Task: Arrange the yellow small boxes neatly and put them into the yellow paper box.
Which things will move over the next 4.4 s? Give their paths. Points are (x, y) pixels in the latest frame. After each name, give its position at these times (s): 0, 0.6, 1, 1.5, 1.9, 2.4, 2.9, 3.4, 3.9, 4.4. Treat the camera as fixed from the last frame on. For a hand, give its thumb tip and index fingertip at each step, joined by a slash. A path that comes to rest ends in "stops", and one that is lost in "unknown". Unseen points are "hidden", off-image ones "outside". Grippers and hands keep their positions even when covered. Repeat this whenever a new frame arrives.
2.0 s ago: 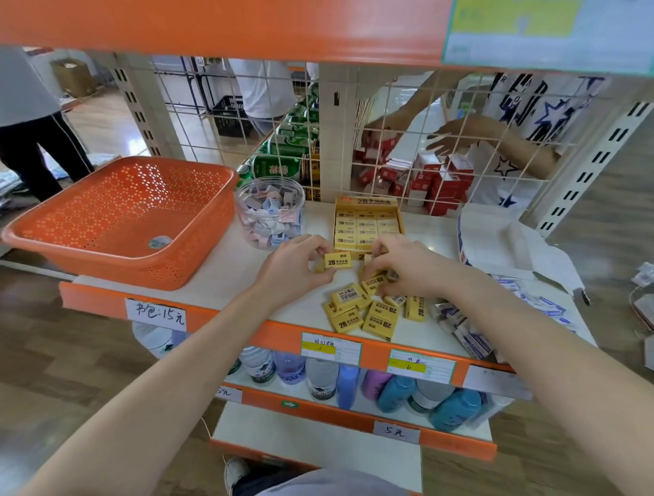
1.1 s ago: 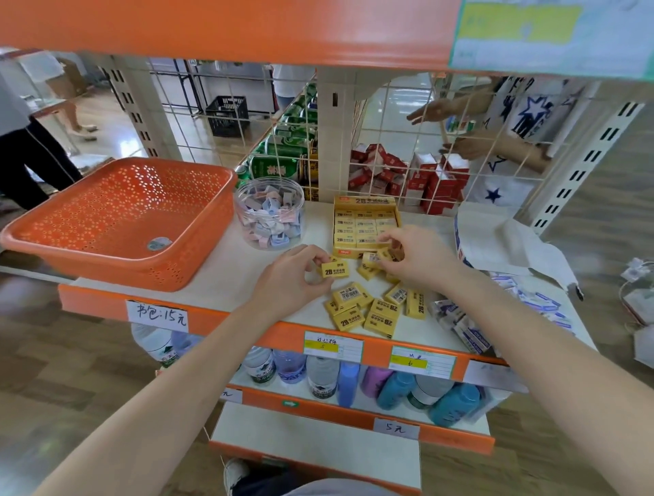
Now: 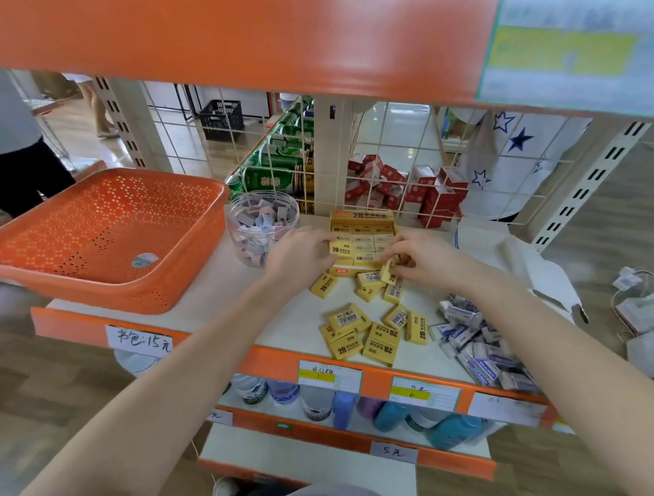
small yellow eraser box: (342, 248) (345, 261) (344, 261) (340, 265) (341, 266) (341, 262) (340, 259) stops
small yellow eraser box: (388, 271) (375, 265) (370, 265) (364, 266) (363, 263) (362, 264) (355, 256) (357, 259) stops
left hand: (337, 251)/(335, 231) (335, 263)/(341, 248) (340, 257)/(339, 256) (338, 257)/(340, 255) (340, 254)/(341, 252) (341, 261)/(347, 256) (339, 270)/(339, 245) (335, 274)/(332, 246) (334, 271)/(337, 255) (338, 270)/(344, 253)
right hand: (389, 268)/(373, 258) (376, 261)/(372, 252) (370, 264)/(364, 257) (365, 266)/(361, 265) (353, 267)/(349, 258) (348, 259)/(346, 255) (350, 253)/(350, 252) (350, 261)/(352, 262) (340, 266)/(343, 262) (369, 268)/(363, 265)

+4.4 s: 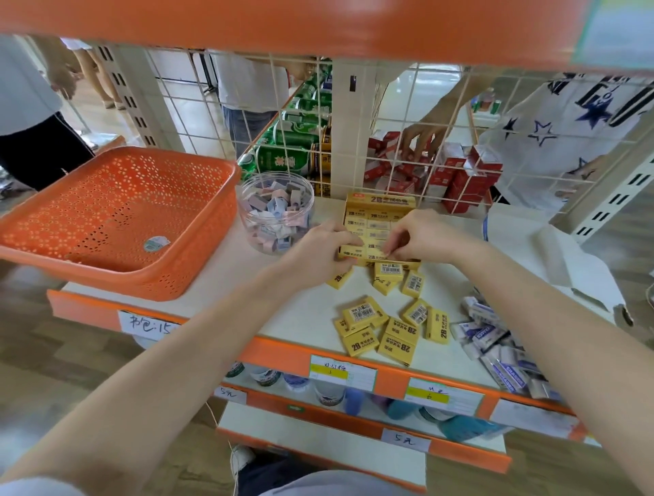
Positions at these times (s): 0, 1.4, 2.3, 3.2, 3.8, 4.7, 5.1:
small yellow eraser box: (340, 277) (368, 245) (398, 252) (395, 256) hidden hidden hidden
small yellow eraser box: (388, 270) (388, 270) (388, 270) (388, 270) (374, 272) (365, 258) (342, 268)
left hand: (354, 259)/(361, 241) (366, 258)/(365, 231) (355, 260)/(366, 249) (351, 256)/(363, 254) (369, 286)/(370, 258) (360, 269)/(359, 246) (341, 280)/(336, 258)
right hand: (387, 258)/(381, 254) (372, 255)/(364, 229) (404, 258)/(392, 254) (391, 253)/(387, 249) (381, 277)/(372, 258) (385, 269)/(369, 242) (383, 294)/(373, 273)

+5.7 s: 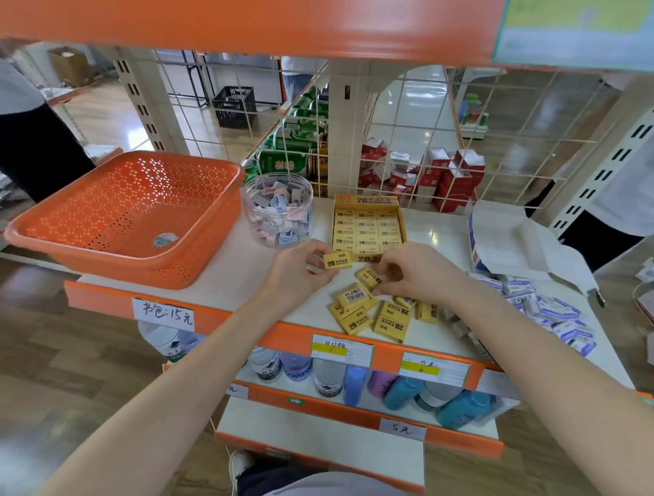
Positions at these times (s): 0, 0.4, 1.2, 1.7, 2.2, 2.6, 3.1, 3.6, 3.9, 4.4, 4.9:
yellow paper display box: (368, 227) (368, 227) (368, 227) (368, 227) (368, 227) (368, 227) (366, 228) (362, 241) stops
small yellow eraser box: (337, 260) (337, 263) (345, 228) (347, 214) (349, 209) (347, 208) (342, 216) (342, 216) hidden hidden hidden
small yellow eraser box: (369, 278) (374, 283) (368, 227) (364, 215) (367, 209) (365, 209) (362, 217) (362, 217) hidden hidden hidden
small yellow eraser box: (407, 277) (407, 277) (407, 277) (407, 277) (407, 277) (407, 277) (407, 277) (407, 277) (407, 277) (405, 279) (408, 250)
small yellow eraser box: (427, 311) (427, 311) (427, 311) (427, 311) (427, 311) (427, 311) (427, 311) (427, 311) (427, 311) (429, 311) (422, 283)
left hand: (335, 271)/(330, 251) (335, 275)/(330, 256) (339, 233)/(338, 215) (338, 214)/(335, 205) (337, 205)/(338, 204) (335, 207)/(332, 200) (332, 211)/(333, 199) (328, 221)/(326, 215) (375, 244)/(375, 234) (412, 289)/(420, 270) (413, 257)/(413, 238)
right hand: (369, 291)/(374, 273) (384, 277)/(357, 273) (380, 239)/(378, 223) (371, 214)/(371, 211) (375, 211)/(375, 212) (378, 210)/(371, 208) (381, 219)/(365, 208) (375, 233)/(366, 215) (399, 237)/(396, 239) (429, 313)/(419, 294) (425, 282)/(423, 270)

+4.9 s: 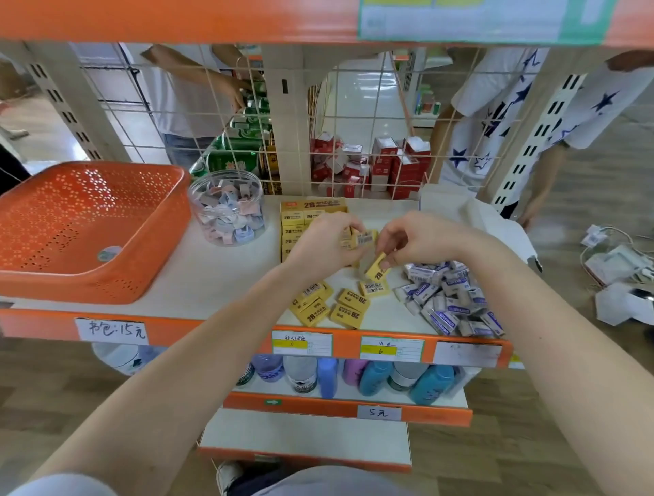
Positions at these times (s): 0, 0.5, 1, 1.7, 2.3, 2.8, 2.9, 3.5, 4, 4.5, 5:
small yellow eraser box: (364, 239) (299, 245) (293, 235) (302, 243) (293, 218) (293, 219) (294, 220) (292, 217) hidden hidden hidden
small yellow eraser box: (377, 269) (330, 246) (312, 231) (332, 245) (340, 216) (336, 216) (336, 216) (336, 215) hidden hidden hidden
small yellow eraser box: (308, 289) (308, 289) (308, 289) (308, 289) (308, 289) (308, 289) (308, 289) (308, 289) (308, 289) (305, 283) (313, 262)
small yellow eraser box: (295, 304) (295, 304) (295, 304) (295, 304) (295, 304) (295, 304) (295, 304) (295, 304) (295, 304) (302, 298) (308, 292)
left hand: (366, 244)/(364, 226) (300, 251)/(298, 234) (308, 237)/(315, 225) (295, 248)/(294, 228) (292, 244)/(293, 225) (289, 239)/(291, 224) (289, 236)/(290, 222) (281, 226)/(282, 215) (293, 243)/(294, 243) (301, 291)/(298, 271) (310, 278)/(308, 249)
right hand: (377, 267)/(374, 256) (331, 236)/(336, 229) (317, 233)/(312, 226) (334, 245)/(324, 228) (342, 217)/(342, 205) (337, 213)/(342, 211) (338, 213)/(341, 212) (345, 210)/(343, 211) (324, 236)/(314, 216) (319, 293)/(304, 271) (325, 262)/(315, 249)

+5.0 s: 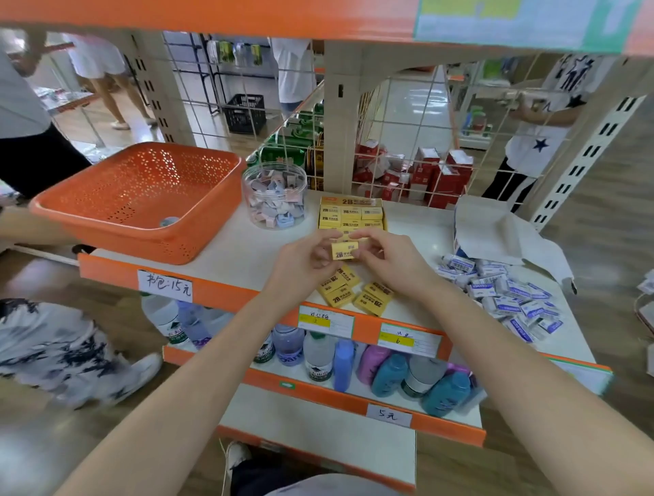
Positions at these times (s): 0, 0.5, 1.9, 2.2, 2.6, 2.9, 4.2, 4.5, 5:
small yellow eraser box: (344, 250) (323, 242) (328, 223) (339, 221) (334, 217) (335, 214) stops
small yellow eraser box: (336, 277) (342, 272) (348, 222) (356, 221) (351, 217) stops
small yellow eraser box: (338, 295) (338, 295) (338, 295) (338, 295) (338, 295) (338, 295) (338, 295) (340, 295) (333, 275)
small yellow eraser box: (332, 282) (332, 282) (332, 282) (332, 282) (332, 282) (332, 282) (333, 278) (336, 280) (352, 277)
left hand: (339, 264)/(342, 236) (320, 252)/(317, 233) (345, 226)/(346, 209) (353, 225)/(355, 210) (342, 219)/(343, 204) (343, 218)/(342, 209) (337, 297)/(344, 270) (339, 292)/(342, 267) (345, 286)/(347, 266)
right hand: (355, 251)/(347, 238) (352, 276)/(340, 252) (379, 221)/(370, 212) (384, 219)/(377, 210) (374, 217)/(368, 210) (373, 219)/(369, 211) (366, 303)/(350, 276) (369, 294)/(351, 276) (357, 292)/(352, 273)

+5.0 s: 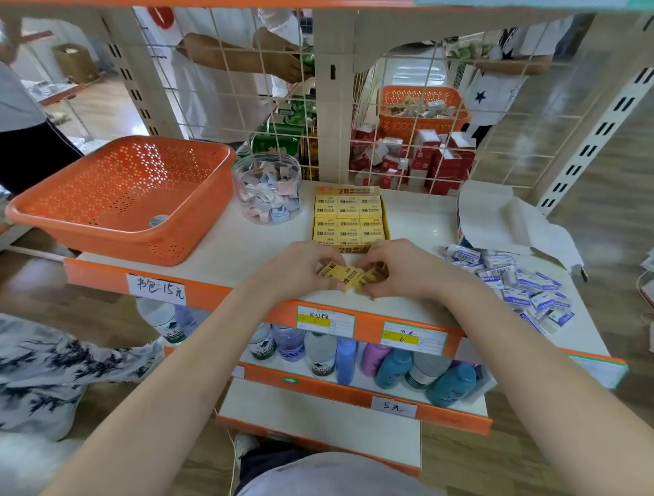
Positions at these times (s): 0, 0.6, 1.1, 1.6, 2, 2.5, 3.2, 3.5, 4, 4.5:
small yellow eraser box: (332, 272) (322, 269) (320, 277) (319, 270) (328, 225) stops
small yellow eraser box: (352, 276) (343, 271) (348, 270) (345, 250) (367, 224) (350, 221) (349, 215) (349, 221) stops
small yellow eraser box: (376, 271) (376, 271) (376, 271) (376, 271) (376, 271) (376, 271) (376, 271) (376, 271) (383, 273) (355, 277)
small yellow eraser box: (369, 286) (369, 286) (369, 286) (369, 286) (369, 286) (369, 286) (369, 286) (369, 286) (376, 287) (322, 285)
left hand: (345, 283)/(346, 261) (319, 281)/(333, 253) (318, 293)/(329, 258) (317, 277)/(319, 258) (329, 229)/(328, 211) (322, 222)/(320, 205) (319, 220)/(317, 208) (360, 246)/(364, 234) (373, 294)/(377, 270) (317, 286)/(323, 268)
right hand: (358, 289)/(352, 268) (345, 279)/(334, 249) (350, 278)/(339, 259) (347, 258)/(341, 240) (368, 229)/(365, 215) (349, 220)/(347, 210) (365, 222)/(352, 212) (393, 234)/(376, 232) (384, 270)/(376, 260) (374, 256)/(359, 256)

